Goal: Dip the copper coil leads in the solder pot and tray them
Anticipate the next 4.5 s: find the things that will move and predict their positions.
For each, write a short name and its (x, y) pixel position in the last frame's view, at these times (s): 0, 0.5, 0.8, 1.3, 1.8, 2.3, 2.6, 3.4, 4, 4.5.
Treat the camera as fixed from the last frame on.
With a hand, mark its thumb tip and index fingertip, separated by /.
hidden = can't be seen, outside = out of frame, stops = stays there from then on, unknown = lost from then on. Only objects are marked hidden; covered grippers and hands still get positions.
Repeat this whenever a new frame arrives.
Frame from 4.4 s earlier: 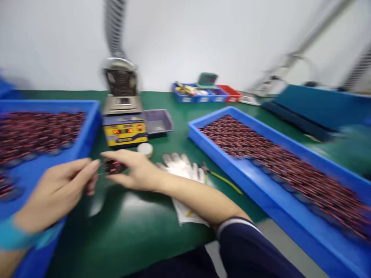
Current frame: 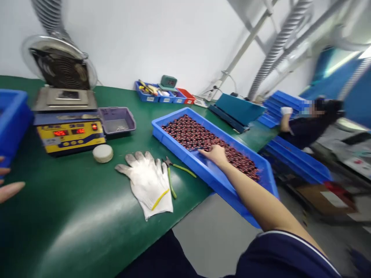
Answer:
copper wound coil: outside outside outside outside outside outside outside (45, 175) (53, 159) (69, 69)

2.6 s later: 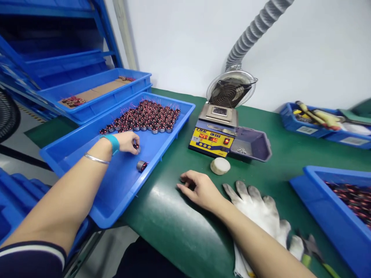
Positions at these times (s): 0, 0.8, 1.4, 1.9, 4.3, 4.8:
copper wound coil: (135, 144) (199, 163) (209, 157) (237, 92) hidden hidden
left hand: (137, 152)/(138, 147) (191, 175)/(182, 161) (180, 129)/(175, 146) (194, 186)/(184, 181) unknown
right hand: (180, 184)/(181, 181) (193, 171)/(199, 157) (201, 163)/(211, 150) (236, 86)/(242, 90) outside outside

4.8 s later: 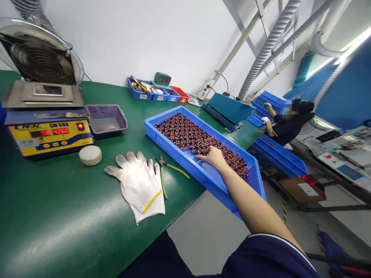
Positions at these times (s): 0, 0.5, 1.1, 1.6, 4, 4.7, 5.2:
copper wound coil: hidden outside outside (46, 60) hidden (151, 133) (166, 148)
right hand: (198, 154)/(206, 150) outside outside (18, 36)/(37, 45) unknown

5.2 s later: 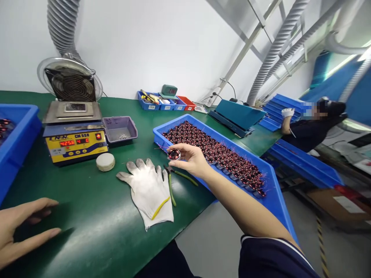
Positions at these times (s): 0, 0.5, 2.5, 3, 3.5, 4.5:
copper wound coil: (173, 155) (152, 142) hidden hidden hidden hidden
right hand: (168, 165)/(168, 149) (150, 138)/(147, 136) (216, 170)/(225, 172) unknown

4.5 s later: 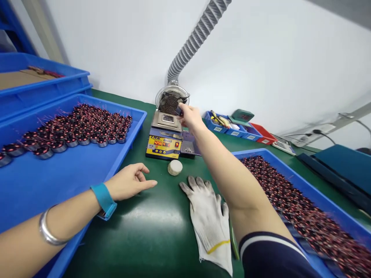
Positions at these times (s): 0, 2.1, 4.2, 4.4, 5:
copper wound coil: (3, 159) (3, 159) (20, 154) (33, 157) (152, 174)
left hand: (159, 181)/(149, 174) (157, 190)/(149, 180) (34, 158)/(14, 160) (45, 166)/(29, 164) (148, 181)/(149, 170)

